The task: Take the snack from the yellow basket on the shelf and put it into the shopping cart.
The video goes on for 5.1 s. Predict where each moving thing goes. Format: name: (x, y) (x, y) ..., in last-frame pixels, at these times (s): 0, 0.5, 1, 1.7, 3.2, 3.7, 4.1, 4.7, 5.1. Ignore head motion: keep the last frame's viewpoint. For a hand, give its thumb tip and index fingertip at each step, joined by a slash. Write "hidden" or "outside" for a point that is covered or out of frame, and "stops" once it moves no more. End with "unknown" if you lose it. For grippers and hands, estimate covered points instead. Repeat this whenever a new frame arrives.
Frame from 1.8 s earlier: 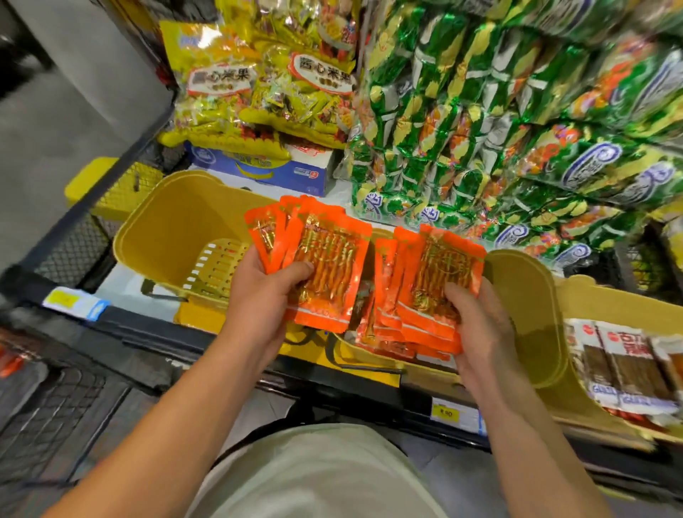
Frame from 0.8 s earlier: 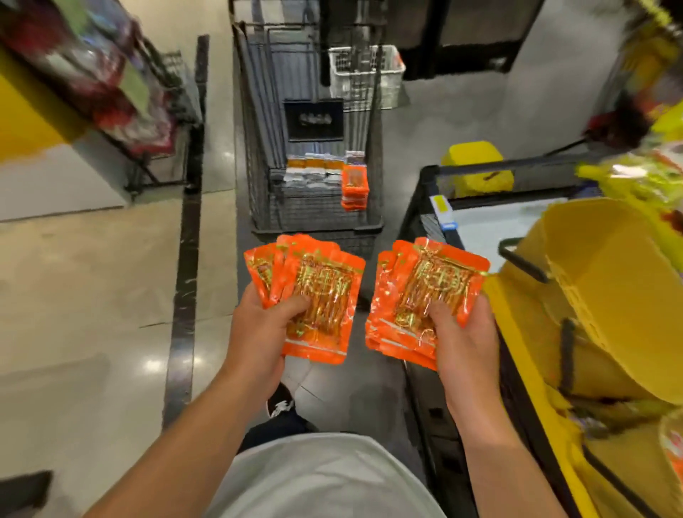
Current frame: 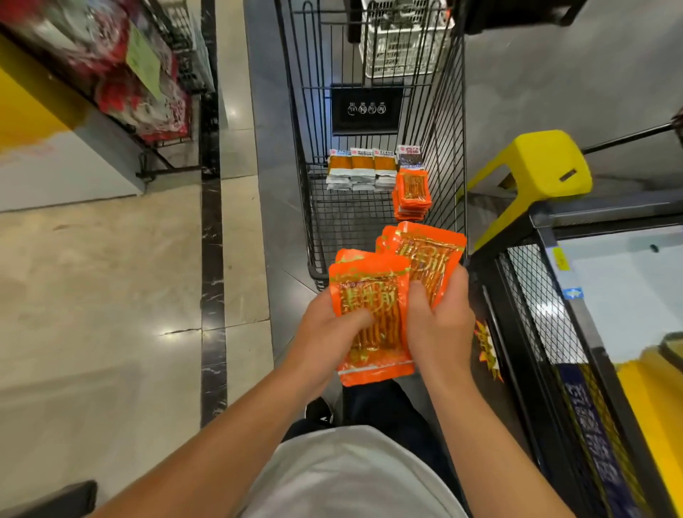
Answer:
bunch of orange snack packets: (371, 315) (425, 161) (373, 135) (382, 183) (389, 140) (389, 140) (389, 140) hidden hidden
bunch of orange snack packets: (427, 262) (445, 187) (423, 183) (409, 218) (399, 209) (384, 197) (375, 194) (381, 200) (383, 204)
left hand: (370, 315)/(378, 296) (415, 203)/(408, 183) (374, 172)/(363, 165) (383, 202)/(372, 202) (391, 209)/(395, 204) (384, 188)/(386, 188) (377, 186)/(376, 188) (381, 196)/(370, 199) (379, 199)/(367, 199)
right hand: (418, 280)/(428, 268) (439, 197)/(446, 187) (424, 180)/(432, 172) (408, 218)/(415, 208) (401, 206)/(407, 196) (391, 184)/(401, 176) (401, 187)/(411, 177) (405, 193)/(409, 197) (404, 199)/(413, 190)

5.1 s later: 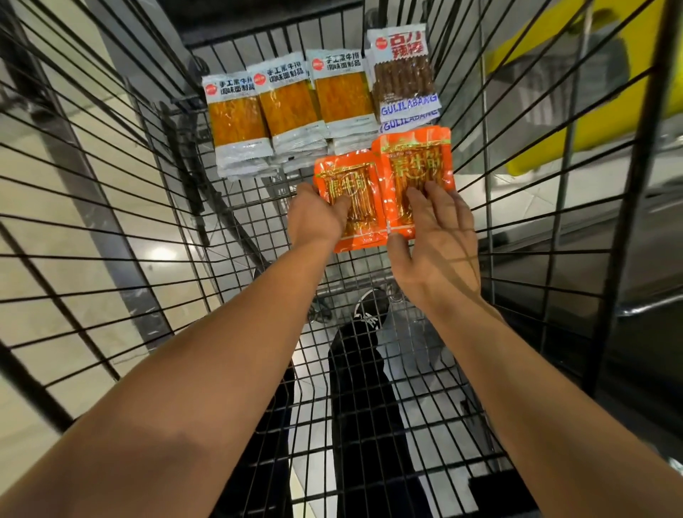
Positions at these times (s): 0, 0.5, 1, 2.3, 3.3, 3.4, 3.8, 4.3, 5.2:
left hand: (342, 193)/(318, 190) (342, 243)/(328, 231) outside unknown
right hand: (398, 229)/(417, 191) (394, 276)/(417, 221) outside unknown

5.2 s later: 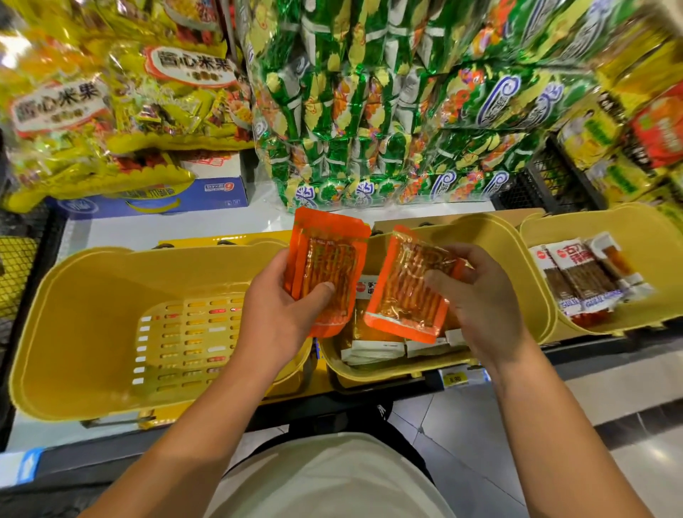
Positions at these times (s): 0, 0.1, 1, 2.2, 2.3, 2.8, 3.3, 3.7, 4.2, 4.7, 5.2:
small bunch of orange snack packets: (327, 270) (367, 277) (617, 299) (608, 270) (616, 270) (613, 277) (606, 275) (606, 274) (588, 280) (546, 306) (419, 418)
bunch of white and amber snack packets: hidden hidden (417, 329) (399, 313) (398, 313) (382, 291) (385, 290) (413, 302) (387, 299) (358, 298) outside
left hand: (330, 283)/(325, 253) (343, 286)/(339, 258) (467, 285)/(461, 274) (407, 313)/(379, 280) (401, 311)/(379, 274) (385, 288)/(390, 271) (389, 282)/(395, 266) (423, 298)/(415, 280) (390, 290)/(395, 275) (352, 289)/(361, 269) outside
right hand: (424, 274)/(435, 250) (419, 274)/(428, 247) (589, 293)/(594, 276) (565, 260)/(582, 243) (564, 260)/(589, 247) (559, 265)/(585, 253) (557, 266)/(576, 247) (552, 264)/(578, 256) (538, 266)/(566, 256) (504, 290)/(526, 277) (392, 403)/(392, 376)

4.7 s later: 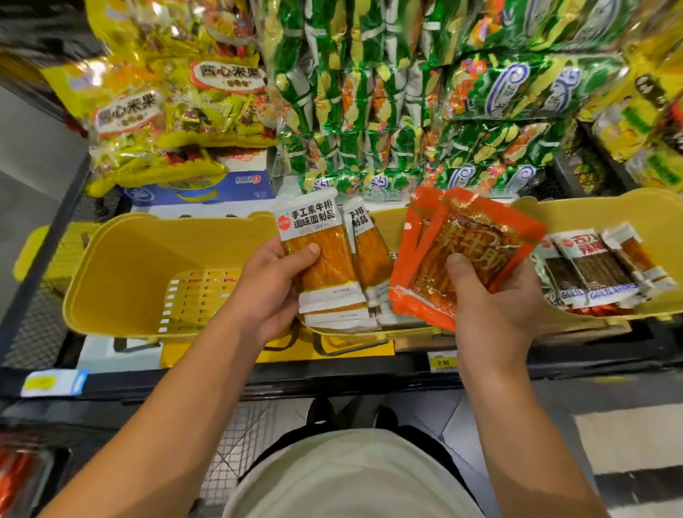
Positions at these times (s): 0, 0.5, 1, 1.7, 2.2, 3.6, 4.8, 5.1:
small bunch of orange snack packets: (464, 256) (344, 339) outside outside outside outside outside outside
bunch of white and amber snack packets: (326, 260) (219, 439) outside outside outside outside outside outside
left hand: (319, 250)/(328, 233) (201, 449)/(197, 417) outside outside outside outside outside outside
right hand: (453, 254)/(471, 241) (332, 341)/(336, 320) outside outside outside outside outside outside

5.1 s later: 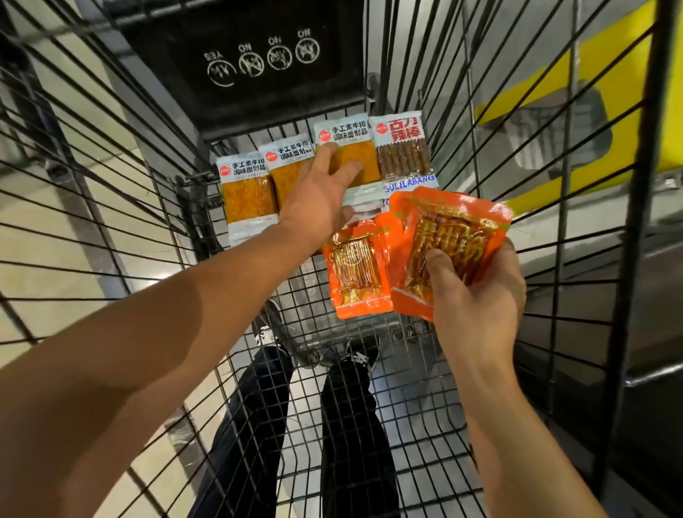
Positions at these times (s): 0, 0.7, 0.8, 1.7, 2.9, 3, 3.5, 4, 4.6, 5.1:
small bunch of orange snack packets: (445, 251) (429, 257) (418, 258) (351, 289) (357, 261) (357, 261) (360, 251) stops
left hand: (347, 212)/(356, 160) (358, 199)/(354, 185) (383, 211)/(378, 218) (344, 290)/(344, 276) (344, 284)/(331, 262) (345, 284)/(331, 263) (349, 314)/(341, 288) outside unknown
right hand: (436, 249)/(458, 233) (419, 256)/(436, 241) (410, 256)/(423, 240) (393, 291)/(410, 247) (402, 315)/(420, 264) (404, 315)/(420, 264) (405, 356)/(424, 301) outside unknown

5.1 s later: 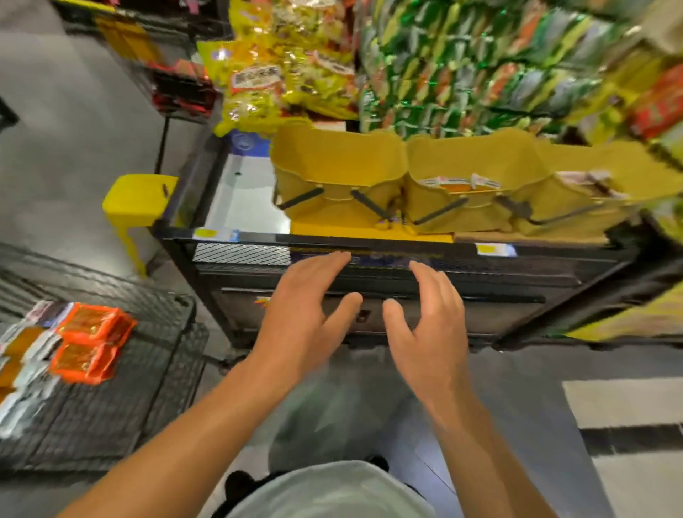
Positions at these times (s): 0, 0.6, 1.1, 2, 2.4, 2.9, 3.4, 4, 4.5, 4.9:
bunch of white and amber snack packets: hidden (461, 184) (461, 184) (456, 200) (447, 163) (429, 145) (415, 141) (424, 135) (420, 137) (418, 141)
left hand: (358, 295)/(348, 258) (501, 232)/(483, 201) (458, 149)/(446, 134) (415, 144)/(404, 134) (427, 130)/(418, 122) (435, 122)/(429, 132) (420, 127)/(419, 127) (426, 127)/(429, 121) (425, 130)/(420, 117) (421, 131)/(416, 122)
right hand: (391, 297)/(408, 261) (525, 254)/(535, 229) (481, 163)/(491, 145) (429, 184)/(427, 170) (453, 145)/(448, 134) (452, 124)/(447, 120) (451, 202)/(450, 181) (470, 124)/(471, 115) (470, 188)/(473, 173) (475, 209)/(471, 185)

